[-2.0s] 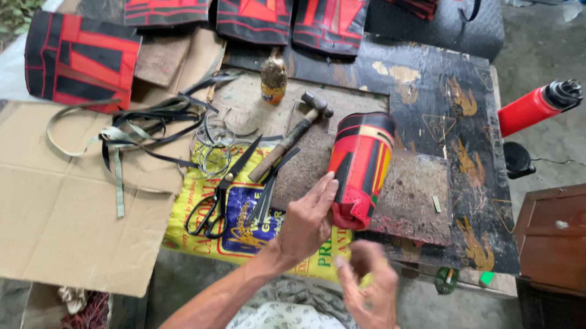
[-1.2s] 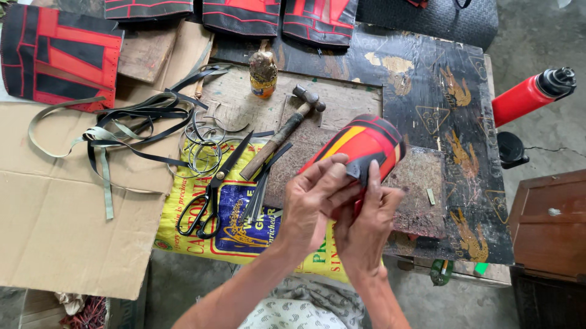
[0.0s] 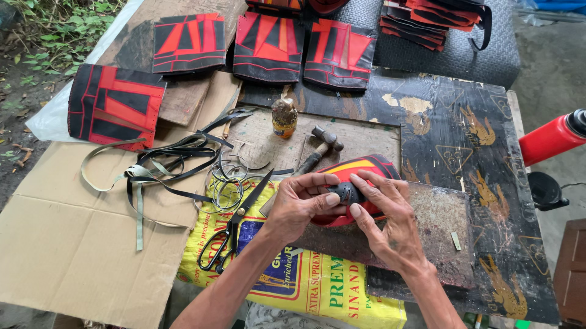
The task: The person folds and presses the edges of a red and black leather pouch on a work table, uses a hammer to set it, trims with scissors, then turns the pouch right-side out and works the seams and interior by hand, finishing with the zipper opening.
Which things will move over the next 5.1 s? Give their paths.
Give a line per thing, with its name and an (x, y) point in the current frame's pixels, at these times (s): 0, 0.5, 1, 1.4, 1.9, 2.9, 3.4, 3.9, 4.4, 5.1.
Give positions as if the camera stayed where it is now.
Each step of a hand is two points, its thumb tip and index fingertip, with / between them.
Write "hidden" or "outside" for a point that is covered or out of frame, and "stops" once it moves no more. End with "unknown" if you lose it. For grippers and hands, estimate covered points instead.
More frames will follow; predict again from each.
red and black leather pouch with yellow stripes: (355, 185) (352, 184) (352, 185) (351, 185) (351, 191) (352, 193) (352, 194) (351, 195) (351, 192) (359, 196)
left hand: (333, 197)/(336, 180) (334, 193)/(336, 181) (337, 194)/(338, 182) (339, 198)/(339, 187) (341, 223)/(337, 204) (356, 243)/(359, 228) (353, 242)/(354, 228) (353, 243)/(352, 232) (340, 230)/(334, 212) (343, 233)/(325, 234)
right hand: (353, 210)/(353, 177) (351, 204)/(349, 177) (352, 204)/(350, 178) (352, 207)/(349, 182) (348, 226)/(353, 196) (362, 226)/(363, 220) (362, 221)/(364, 222) (399, 214)/(393, 218) (403, 249)/(404, 230) (358, 241)/(362, 241)

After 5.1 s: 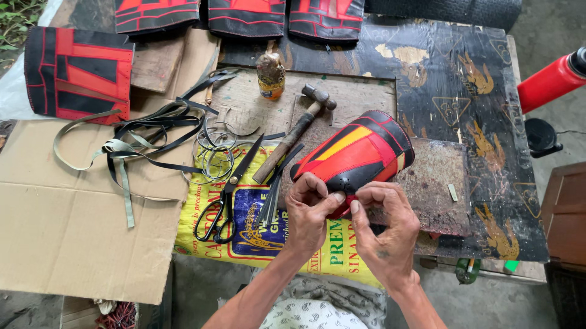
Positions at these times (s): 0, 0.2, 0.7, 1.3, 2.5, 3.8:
red and black leather pouch with yellow stripes: (355, 156) (357, 151) (337, 141) (333, 148) (374, 141) (376, 153)
left hand: (340, 195)/(323, 197) (347, 205)/(333, 211) (347, 210)/(337, 217) (351, 221)/(344, 227) (364, 175)/(367, 164) (364, 172)/(367, 177)
right hand: (356, 202)/(360, 201) (361, 208)/(366, 204) (362, 205)/(364, 205) (364, 210)/(366, 210) (360, 154)/(366, 127) (390, 170)/(394, 155)

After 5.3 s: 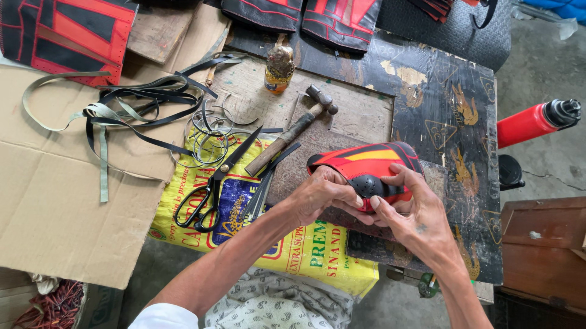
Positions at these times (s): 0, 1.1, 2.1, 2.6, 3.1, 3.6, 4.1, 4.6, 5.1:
red and black leather pouch with yellow stripes: (366, 172) (361, 162) (362, 157) (361, 157) (358, 158) (359, 159) (321, 154) (329, 169) (308, 171)
left hand: (354, 199)/(360, 203) (349, 188)/(350, 187) (341, 176)/(346, 169) (340, 177)/(345, 170) (342, 174)/(343, 168) (345, 180)/(351, 176) (331, 214)/(332, 206) (324, 184)/(336, 137) (310, 206)/(327, 168)
right hand: (376, 200)/(387, 173) (365, 189)/(376, 162) (360, 176)/(367, 153) (357, 172)/(365, 153) (353, 175)/(363, 158) (361, 182)/(370, 148) (339, 198)/(355, 154) (349, 180)/(355, 139) (336, 204)/(334, 161)

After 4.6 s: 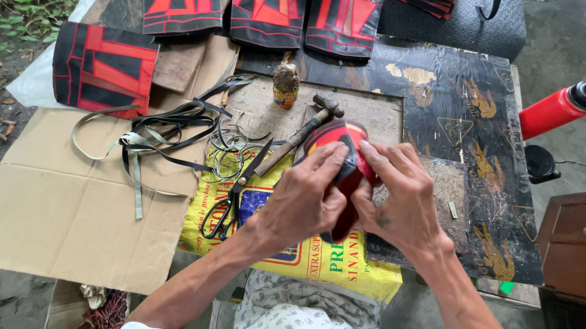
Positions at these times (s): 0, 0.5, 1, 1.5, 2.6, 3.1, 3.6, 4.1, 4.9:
red and black leather pouch with yellow stripes: (341, 174) (321, 177) (321, 213) (314, 218) (319, 221) (323, 219) (322, 221) (323, 221) (325, 214)
left hand: (337, 189)/(345, 142) (325, 211)/(339, 173) (324, 199)/(333, 169) (322, 205)/(332, 182) (329, 198)/(336, 170) (334, 201)/(342, 173) (331, 195)/(339, 172) (336, 198)/(344, 174) (326, 188)/(325, 154)
right hand: (363, 183)/(364, 143) (351, 208)/(346, 166) (340, 206)/(340, 161) (346, 203)/(333, 178) (347, 193)/(339, 172) (352, 197)/(343, 168) (347, 196)/(337, 168) (348, 196)/(340, 170) (351, 194)/(336, 163)

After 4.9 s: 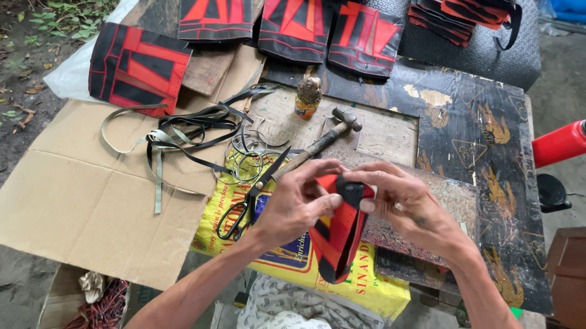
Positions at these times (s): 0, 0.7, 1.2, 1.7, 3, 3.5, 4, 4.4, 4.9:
red and black leather pouch with yellow stripes: (337, 224) (331, 179) (346, 166) (356, 166) (369, 181) (370, 180) (362, 180) (363, 185) (353, 181)
left hand: (339, 199)/(341, 166) (327, 245)/(321, 207) (328, 221)/(320, 183) (320, 204)/(320, 170) (383, 211)/(387, 190) (390, 209)/(393, 189) (372, 212)/(370, 192) (372, 224)/(369, 204) (352, 217)/(346, 205)
right hand: (364, 206)/(351, 175) (356, 193)/(360, 169) (354, 189)/(361, 168) (358, 213)/(352, 165) (406, 222)/(408, 210) (410, 224)/(408, 211) (396, 226)/(398, 217) (388, 228)/(393, 226) (380, 229)/(381, 222)

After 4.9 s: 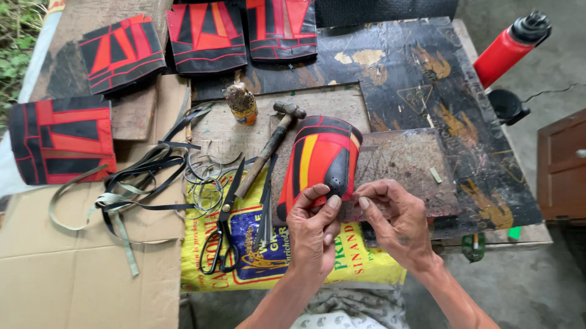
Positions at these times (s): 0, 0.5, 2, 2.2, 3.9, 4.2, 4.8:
red and black leather pouch with yellow stripes: (322, 166) (325, 163) (326, 159) (325, 159) (346, 141) (344, 139) (347, 151)
ball-peen hammer with wooden handle: (269, 147) (269, 147) (269, 147) (269, 147) (269, 147) (278, 149) (290, 134)
left hand: (334, 201)/(325, 192) (322, 198)/(315, 189) (340, 201)/(346, 153) (341, 203)/(345, 157) unknown
right hand: (363, 202)/(362, 196) (355, 195)/(357, 179) (365, 175)/(383, 155) (370, 184)/(398, 152) (372, 191)/(371, 163) (366, 188)/(364, 162) (372, 204)/(370, 177)

